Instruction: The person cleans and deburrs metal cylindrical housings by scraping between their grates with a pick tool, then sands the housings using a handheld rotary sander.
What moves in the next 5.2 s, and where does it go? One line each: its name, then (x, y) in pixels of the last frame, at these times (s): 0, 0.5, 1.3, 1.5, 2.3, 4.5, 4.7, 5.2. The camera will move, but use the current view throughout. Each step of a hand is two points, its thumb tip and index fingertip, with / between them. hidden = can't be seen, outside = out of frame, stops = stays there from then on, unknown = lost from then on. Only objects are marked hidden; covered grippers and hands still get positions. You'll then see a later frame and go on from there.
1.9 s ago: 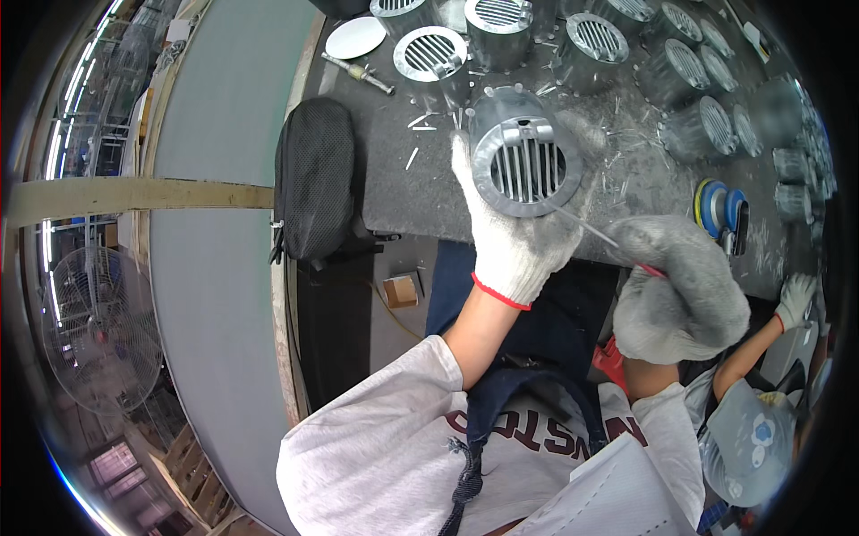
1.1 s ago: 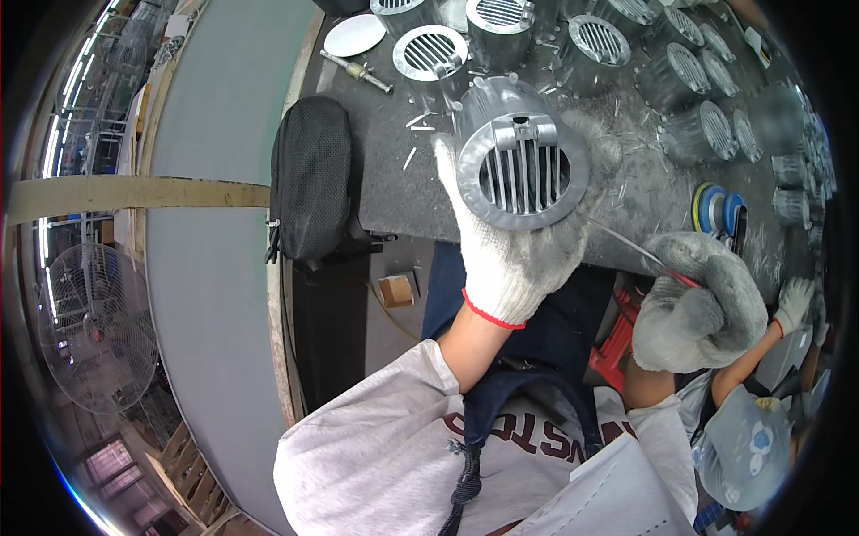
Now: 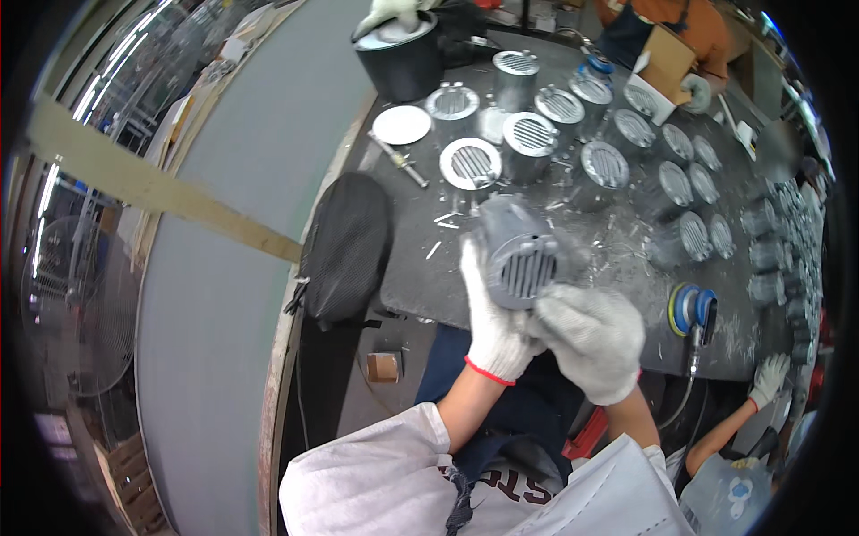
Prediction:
metal cylindrical housing with grate: (517, 252) (522, 246) (534, 252) (528, 250) (533, 280) hidden hidden (568, 218)
red-handled pick tool: (634, 314) (647, 315) (666, 345) (664, 340) hidden hidden hidden hidden
small open white cardboard box: (384, 366) (384, 366) (384, 366) (384, 366) (384, 366) hidden hidden (362, 362)
left hand: (462, 240)/(526, 229) (460, 241)/(531, 222) (490, 240)/(545, 225) (478, 237)/(543, 220) (528, 260)/(544, 249) (439, 324)/(440, 327) (426, 350)/(426, 352) (353, 396)/(356, 393)
right hand: (536, 330)/(545, 300) (686, 344)/(695, 319) (719, 347)/(709, 317) (713, 333)/(703, 315) (701, 305)/(692, 295) (165, 128)/(190, 97) (236, 71)/(244, 31) (296, 334)/(293, 282)

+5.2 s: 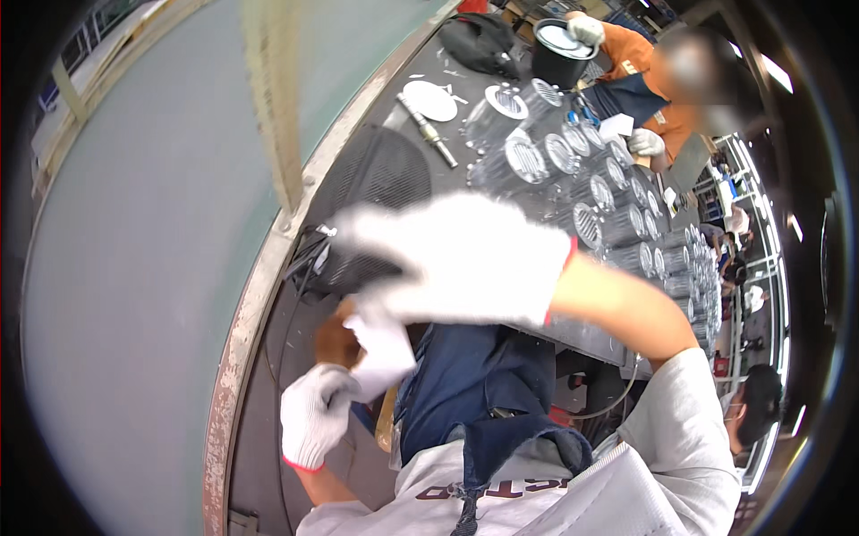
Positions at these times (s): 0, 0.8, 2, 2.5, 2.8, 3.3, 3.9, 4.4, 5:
metal cylindrical housing with grate: hidden hidden (669, 318) (699, 304) (680, 256) (565, 214) (570, 252) (556, 237) (569, 243)
small open white cardboard box: (365, 348) (714, 202) (663, 211) stops
left hand: (347, 392)/(353, 388) (559, 282)/(573, 263) (514, 273)/(517, 257) (562, 262)/(548, 248) (648, 264)/(633, 277) (560, 185)/(591, 189) (589, 232)/(613, 229) (563, 239)/(588, 229) (608, 264)/(584, 239)
right hand: (386, 298)/(364, 223) (709, 216)/(714, 217) (678, 305)/(691, 320) (701, 301)/(720, 309) (680, 266)/(715, 255) (659, 279)/(648, 267) (627, 304)/(618, 295) (661, 295)/(658, 284) (658, 298)/(659, 279)

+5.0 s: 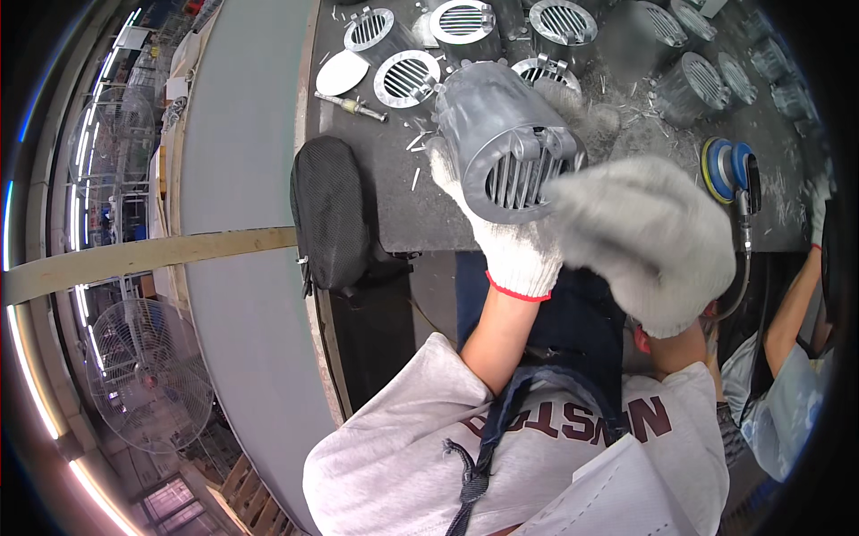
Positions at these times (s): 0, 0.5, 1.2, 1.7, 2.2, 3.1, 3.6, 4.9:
metal cylindrical housing with grate: (507, 142) (495, 149) (527, 153) (488, 151) (516, 141) (506, 151) (494, 151) (517, 137)
red-handled pick tool: (662, 186) (632, 204) (610, 238) (603, 248) (638, 255) (543, 236) hidden (584, 241)
left hand: (509, 180)/(498, 139) (472, 154)/(505, 113) (473, 176)/(527, 127) (476, 177)/(510, 141) (455, 166)/(513, 116) (465, 181)/(530, 134) (448, 181)/(504, 138) (425, 169)/(478, 108)
right hand: (584, 236)/(578, 191) (695, 230)/(697, 173) (585, 245)/(579, 207) (641, 275)/(657, 247) (672, 311)/(675, 243) (600, 241)/(596, 208) (538, 308)/(512, 259) (637, 306)/(617, 248)

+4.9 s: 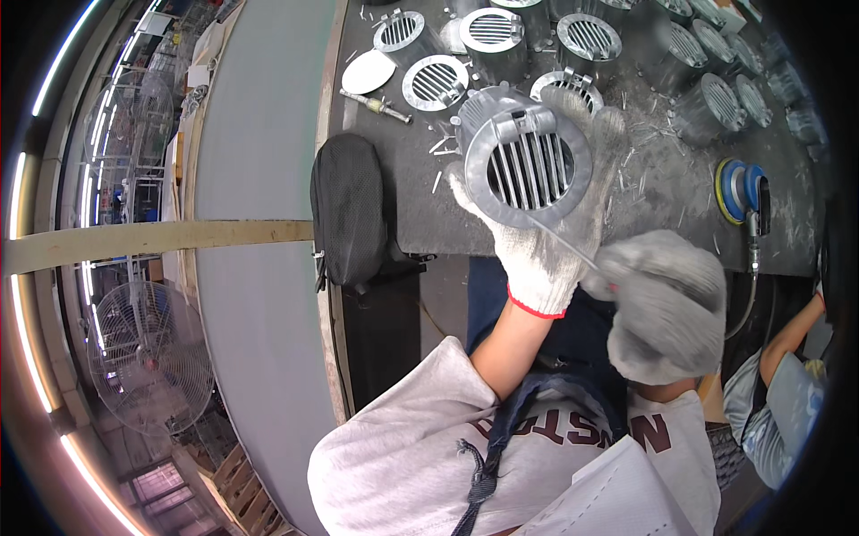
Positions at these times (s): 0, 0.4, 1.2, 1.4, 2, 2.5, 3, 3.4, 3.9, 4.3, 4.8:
metal cylindrical housing with grate: (522, 155) (492, 167) (454, 169) (475, 161) (501, 164) (546, 144) (493, 157) (506, 164) (511, 169) (510, 168) (495, 175)
red-handled pick tool: (585, 260) (632, 248) (723, 220) hidden hidden hidden hidden (712, 227) (590, 209) (531, 219) (552, 257)
left hand: (434, 186)/(486, 127) (422, 203)/(493, 126) (378, 198)/(436, 126) (420, 191)/(462, 127) (477, 184)/(510, 132) (436, 216)/(486, 124) (410, 180)/(493, 114) (442, 176)/(507, 129) (472, 203)/(490, 157) (470, 209)/(490, 151) (446, 211)/(502, 158)
right hand: (634, 321)/(616, 267) (519, 274)/(511, 231) (764, 215)/(740, 171) (682, 177)/(658, 146) (585, 178)/(560, 123) (641, 177)/(625, 163) (689, 188)/(665, 183) (718, 202)/(727, 160) (639, 190)/(659, 121) (566, 201)/(576, 144) (581, 316)/(548, 295)

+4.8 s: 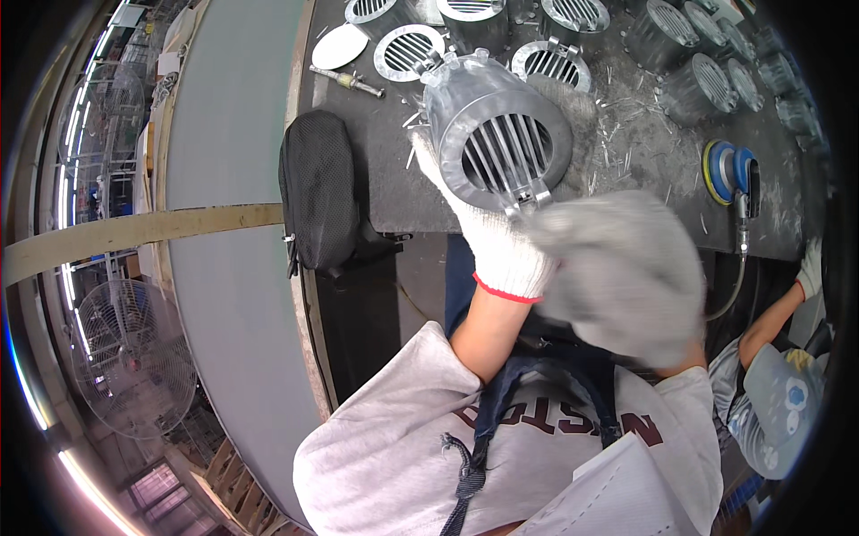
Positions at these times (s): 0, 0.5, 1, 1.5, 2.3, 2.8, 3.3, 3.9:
metal cylindrical housing with grate: (495, 134) (511, 136) (516, 128) (498, 125) (368, 116) (531, 152) (701, 145) (647, 84)
red-handled pick tool: (559, 221) (562, 243) (638, 252) (582, 251) (772, 229) hidden hidden hidden
left hand: (442, 168)/(504, 116) (446, 165)/(472, 144) (431, 144)/(512, 100) (437, 131)/(517, 81) (277, 170)/(379, 60) (527, 207)/(510, 140) (662, 221)/(650, 169) (612, 231)/(610, 211)
right hand: (591, 288)/(558, 261) (617, 265)/(647, 223) (684, 280)/(680, 212) (593, 346)/(593, 277) (814, 254)/(812, 201) (557, 253)/(603, 117) (695, 191)/(723, 121) unknown

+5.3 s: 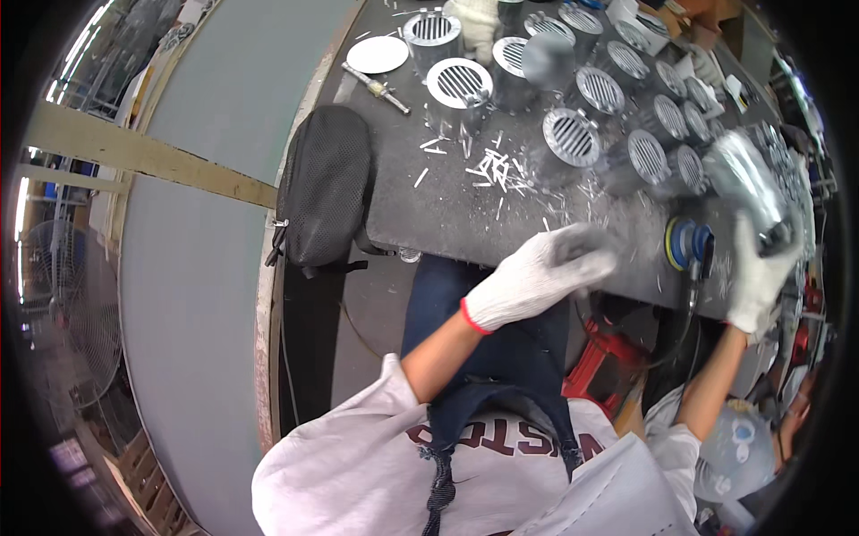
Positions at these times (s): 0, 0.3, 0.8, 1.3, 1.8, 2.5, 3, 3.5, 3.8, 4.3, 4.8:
metal cylindrical housing with grate: (746, 185) (510, 192) (494, 201) (498, 203) (385, 125) (503, 177) (487, 195) (482, 184) (493, 179) (542, 236) (538, 242)
red-handled pick tool: hidden hidden hidden hidden (626, 240) (592, 179) (585, 200) (579, 220) (576, 230) (652, 285) (546, 258)
left hand: (608, 262)/(611, 244) (461, 173)/(507, 156) (435, 192)/(521, 158) (475, 199)/(512, 167) (381, 155)/(361, 125) (443, 167)/(509, 146) (462, 201)/(491, 164) (476, 202)/(472, 163) (425, 171)/(505, 140) (524, 290)/(571, 176) (517, 301)/(567, 171)
right hand: (765, 228)/(805, 228) (587, 268)/(610, 222) (642, 222)/(619, 221) (644, 226)/(616, 224) (633, 228)/(629, 222) (649, 200)/(632, 157) (502, 214)/(495, 171) (534, 219)/(539, 182) (602, 245)/(610, 199) (729, 357)/(717, 291) (581, 287)/(581, 253)

